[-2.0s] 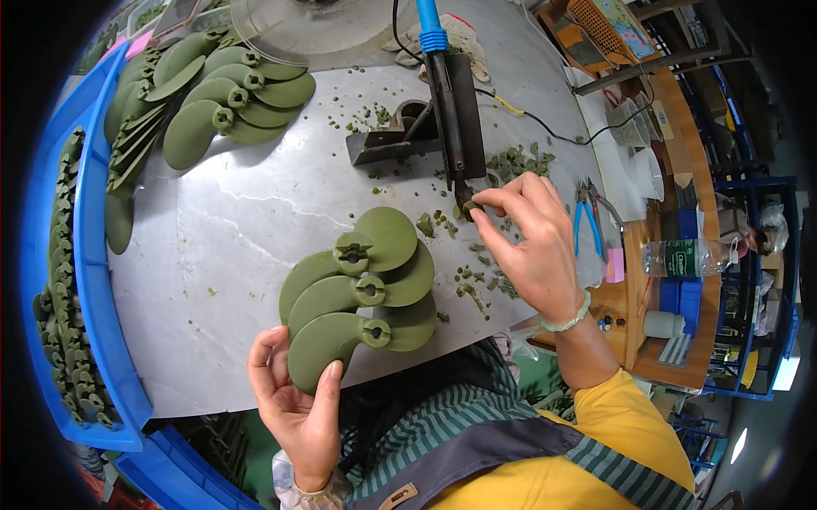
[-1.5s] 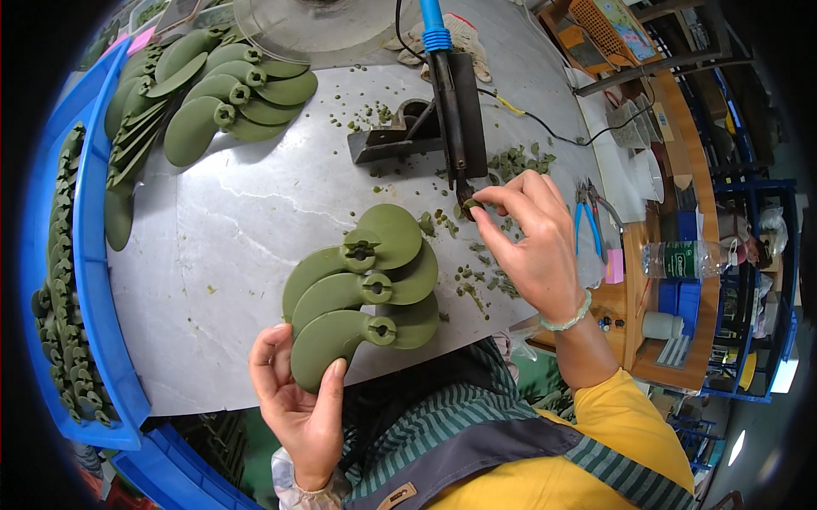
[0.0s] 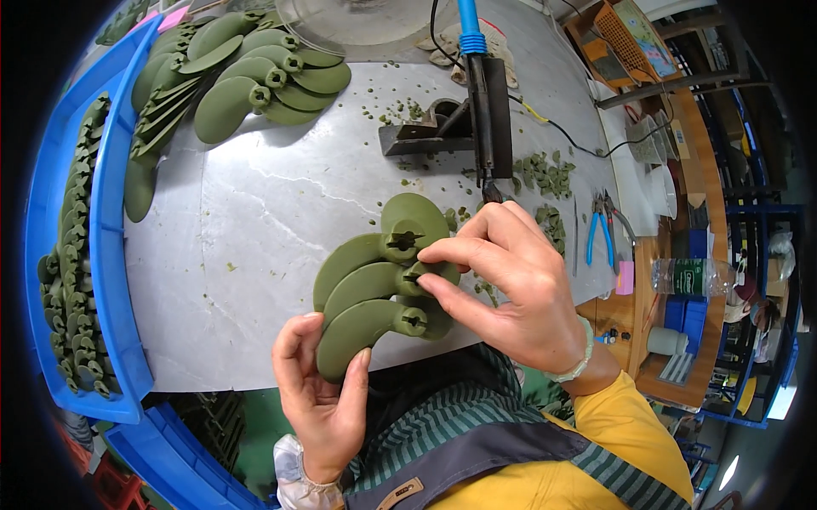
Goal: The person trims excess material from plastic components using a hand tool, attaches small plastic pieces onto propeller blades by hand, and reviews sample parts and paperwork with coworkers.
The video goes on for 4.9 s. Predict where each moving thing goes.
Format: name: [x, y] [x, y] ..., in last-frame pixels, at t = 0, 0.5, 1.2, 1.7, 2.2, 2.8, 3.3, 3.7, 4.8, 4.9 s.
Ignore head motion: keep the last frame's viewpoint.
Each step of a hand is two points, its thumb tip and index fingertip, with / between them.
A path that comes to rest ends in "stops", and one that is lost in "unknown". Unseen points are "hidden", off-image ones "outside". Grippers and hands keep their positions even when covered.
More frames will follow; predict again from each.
stack of green propellers: [380, 288] [346, 288] [338, 290] [336, 286] [330, 286] [334, 280] [366, 275] [367, 272] hidden hidden
small green plastic piece: hidden hidden hidden hidden hidden [513, 243] [530, 234] [510, 215] [493, 203] [492, 203]
left hand: [361, 358]/[306, 311] [321, 361]/[260, 317] [312, 358]/[266, 316] [311, 357]/[267, 314] [313, 354]/[269, 315] [316, 350]/[270, 311] [339, 349]/[281, 306] [340, 342]/[283, 300] unknown
right hand: [443, 276]/[442, 253] [515, 231]/[517, 219] [514, 249]/[508, 233] [515, 249]/[519, 240] [514, 252]/[514, 243] [517, 254]/[515, 241] [535, 247]/[538, 232] [520, 230]/[525, 213] [508, 214]/[512, 199] [508, 214]/[511, 200]

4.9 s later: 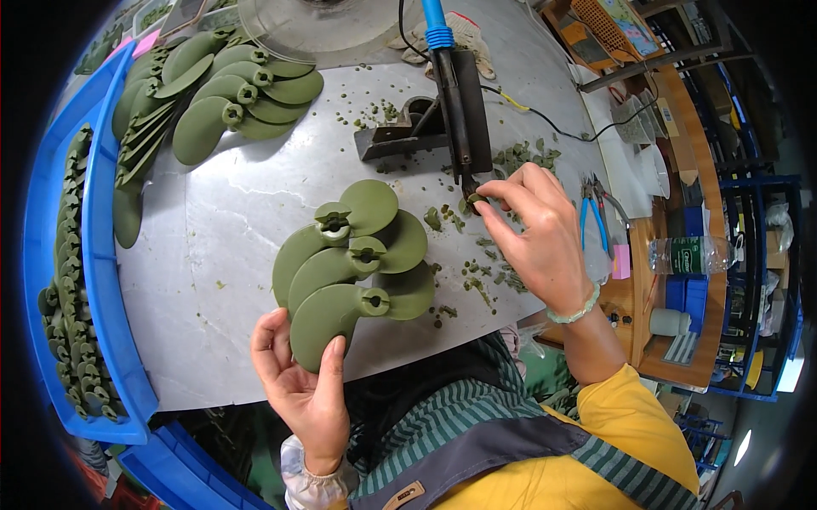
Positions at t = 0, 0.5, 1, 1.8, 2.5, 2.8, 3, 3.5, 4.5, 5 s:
stack of green propellers: hidden [350, 269] [344, 274] [308, 427] [153, 301] [147, 297] [144, 325] stops
small green plastic piece: [474, 199] [424, 260] [384, 291] hidden hidden hidden hidden hidden hidden hidden
right hand: [490, 208]/[493, 193] [449, 270]/[441, 249] [409, 297]/[401, 277] [318, 399]/[315, 357] [216, 219]/[219, 227] [209, 218]/[204, 226] [214, 231]/[210, 253] [245, 383]/[247, 377] outside outside

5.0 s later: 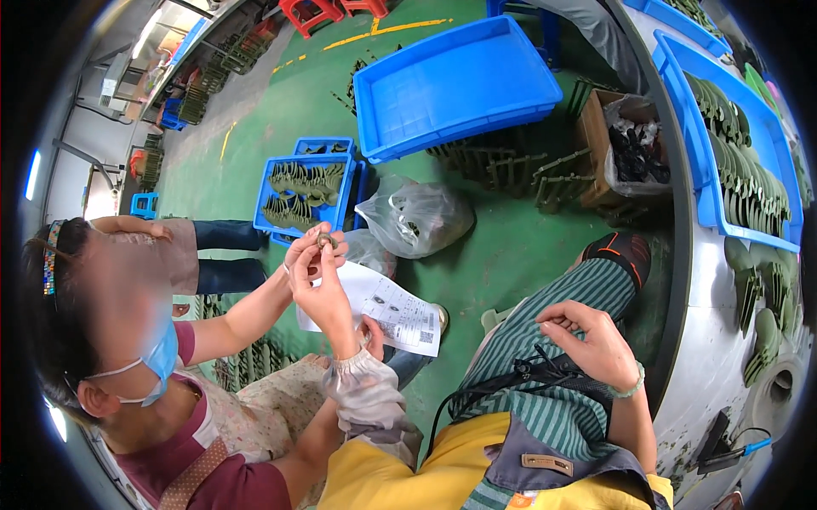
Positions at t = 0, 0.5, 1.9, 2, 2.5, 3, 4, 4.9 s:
olive ring-shaped sample part: [324, 240] [341, 254] [507, 299] [501, 297] [503, 290] [472, 278] [358, 310] [349, 270]
left hand: [315, 232]/[325, 234] [340, 239]/[352, 229] [360, 282]/[360, 274] [411, 293]/[410, 281] [482, 294]/[489, 284] [462, 284]/[466, 278] [363, 298]/[361, 292] [342, 240]/[367, 239]
right hand: [547, 329]/[545, 319] [526, 331]/[525, 321] [514, 313]/[507, 291] [507, 312]/[500, 292] [506, 304]/[507, 281] [521, 294]/[523, 270] [566, 268]/[553, 260] [598, 263]/[585, 259]

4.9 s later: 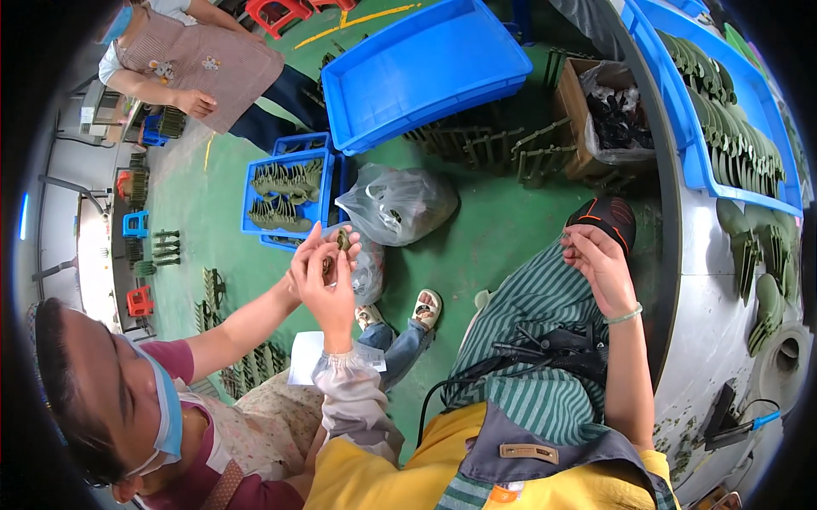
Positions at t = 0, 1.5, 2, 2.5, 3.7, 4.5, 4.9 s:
olive ring-shaped sample part: [327, 265] [497, 259] [294, 274] [297, 274] hidden hidden hidden
left hand: [317, 236]/[341, 232] [484, 274]/[484, 262] [290, 260]/[305, 255] [298, 270]/[298, 266] [501, 282]/[501, 270] [635, 312]/[644, 309] [640, 361]/[648, 362]
right hand: [580, 235]/[567, 232] [508, 279]/[502, 238] [547, 244]/[535, 237] [580, 236]/[568, 230] [591, 278]/[582, 265] [643, 442]/[647, 438] [636, 490]/[642, 489]

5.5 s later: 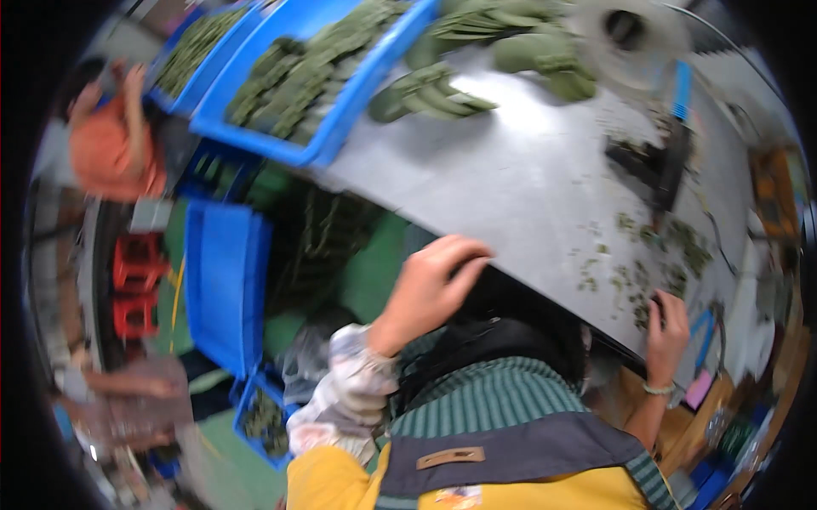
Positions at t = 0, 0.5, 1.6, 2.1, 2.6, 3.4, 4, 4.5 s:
small green plastic piece: hidden hidden hidden hidden hidden [582, 329] [518, 340] [535, 347]
left hand: [480, 264]/[483, 255] [473, 293]/[477, 283] [475, 306]/[479, 293] [475, 309]/[479, 294] [467, 312]/[472, 296] [469, 309]/[474, 292] [511, 356]/[515, 333] [534, 355]/[533, 337]
right hand: [656, 305]/[660, 295] [672, 291]/[675, 281] [677, 283]/[681, 282] [677, 283]/[681, 282] [667, 289]/[671, 281] [588, 336]/[593, 321] [524, 350]/[527, 334] [541, 355]/[546, 342]

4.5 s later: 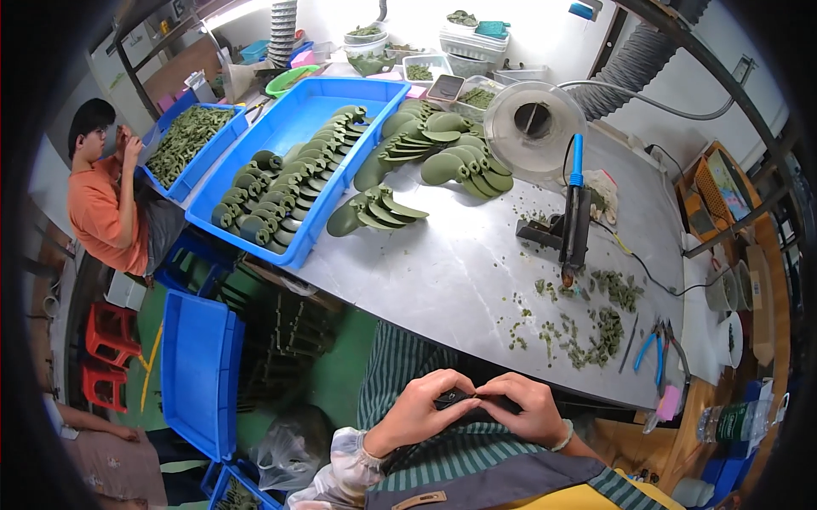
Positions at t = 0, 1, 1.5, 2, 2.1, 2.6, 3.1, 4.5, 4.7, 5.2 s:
stack of green propellers: [374, 212] [379, 212] [386, 215] [394, 214] stops
stack of green propellers: [467, 167] [467, 167] [467, 167] [467, 167] [467, 167] [468, 172] [469, 180] [464, 245] [464, 246] [453, 250]
small green plastic piece: [476, 397] [524, 406] [501, 408] [488, 411] [486, 408] [510, 398] [514, 388] [456, 374] [457, 376] [462, 395]
left hand: [476, 403]/[473, 389] [355, 242]/[350, 184] [376, 231]/[370, 187] [377, 233]/[380, 168] [405, 222]/[417, 169] [447, 176]/[451, 150] [454, 180]/[454, 162] [442, 257]/[430, 238] [440, 259]/[426, 240] [426, 263]/[420, 241]
right hand: [484, 403]/[484, 390] [529, 412]/[531, 398] [507, 415]/[509, 401] [495, 418]/[496, 405] [495, 418]/[494, 404] [514, 409]/[517, 394] [518, 398]/[522, 383] [458, 380]/[453, 367] [457, 381]/[453, 366] [469, 404]/[461, 385]

